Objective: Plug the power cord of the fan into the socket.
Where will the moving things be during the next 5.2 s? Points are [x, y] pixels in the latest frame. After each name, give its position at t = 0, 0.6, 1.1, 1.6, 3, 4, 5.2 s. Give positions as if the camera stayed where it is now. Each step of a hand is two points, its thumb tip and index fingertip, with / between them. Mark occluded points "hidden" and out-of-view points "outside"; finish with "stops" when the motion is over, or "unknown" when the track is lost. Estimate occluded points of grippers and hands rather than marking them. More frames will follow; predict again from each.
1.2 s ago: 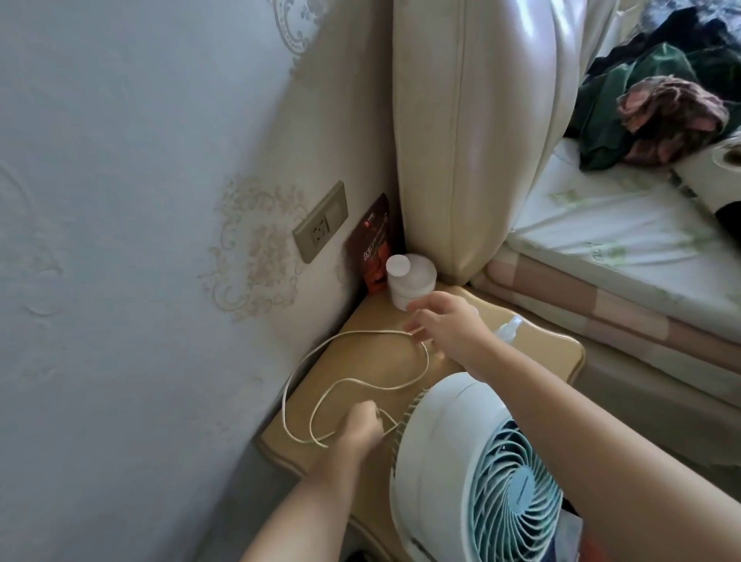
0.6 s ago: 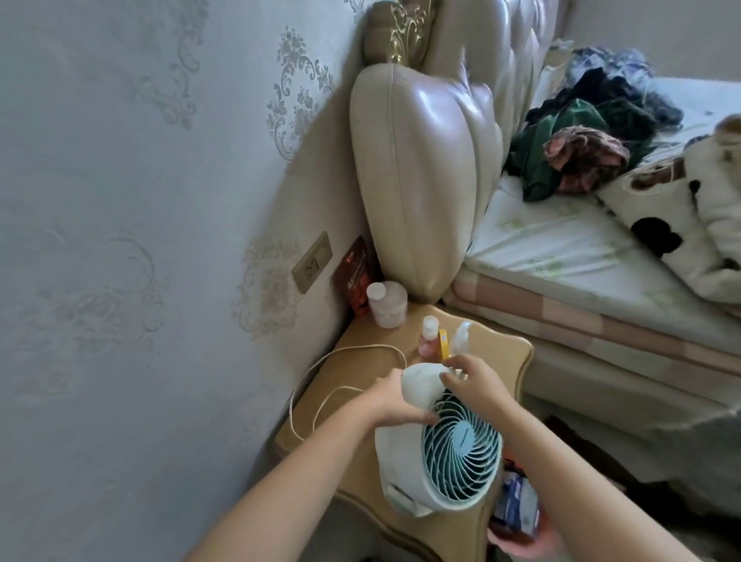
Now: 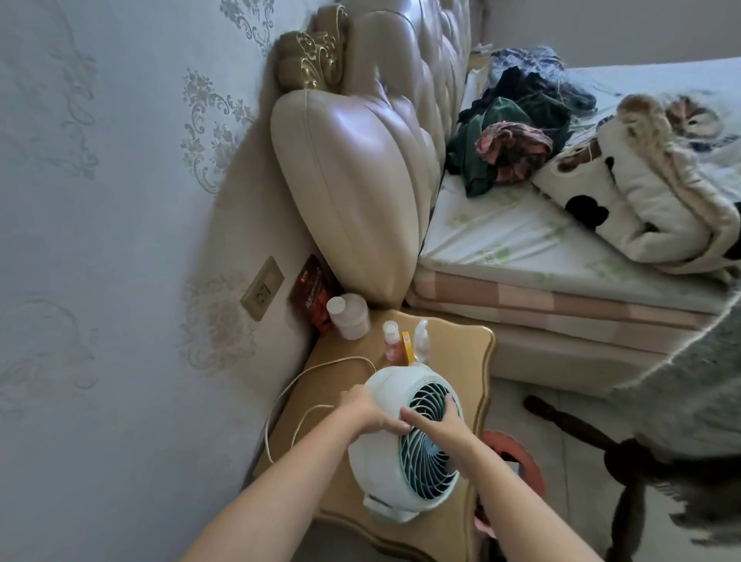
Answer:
white desk fan with teal grille: [405, 447] [409, 445] [402, 451] [400, 454] [284, 392] stops
white power cord with plug: [308, 408] [308, 408] [308, 408] [308, 408] [302, 405] [316, 405] [324, 419]
left hand: [413, 427]/[364, 401] [433, 439]/[367, 391] [421, 432]/[370, 384] [424, 434]/[378, 384] [301, 454]/[308, 451] [318, 463]/[332, 437] [296, 446]/[313, 430]
right hand: [398, 406]/[449, 392] [420, 403]/[442, 399] [400, 397]/[424, 387] [407, 405]/[421, 395] [329, 377]/[327, 371] [350, 364]/[343, 364] [353, 363]/[347, 364]

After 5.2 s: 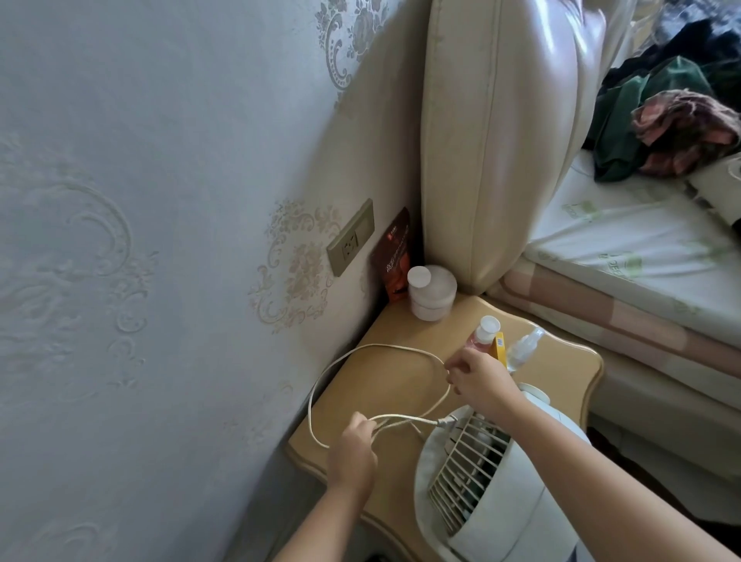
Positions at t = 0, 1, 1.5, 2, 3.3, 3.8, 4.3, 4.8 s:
white power cord with plug: [391, 416] [375, 371] [374, 353] [383, 310] [382, 319] stops
left hand: [354, 439]/[374, 424] [342, 406]/[366, 387] [362, 384]/[364, 369] [368, 339]/[370, 346] [350, 323]/[365, 317] [348, 324]/[364, 318] [349, 327]/[360, 322] [355, 320]/[365, 313]
right hand: [455, 367]/[443, 363] [430, 358]/[423, 361] [410, 264]/[404, 252] [384, 230]/[378, 237] [368, 252]/[366, 247] [360, 250]/[364, 249] [364, 251]/[361, 252] [366, 252]/[362, 251]

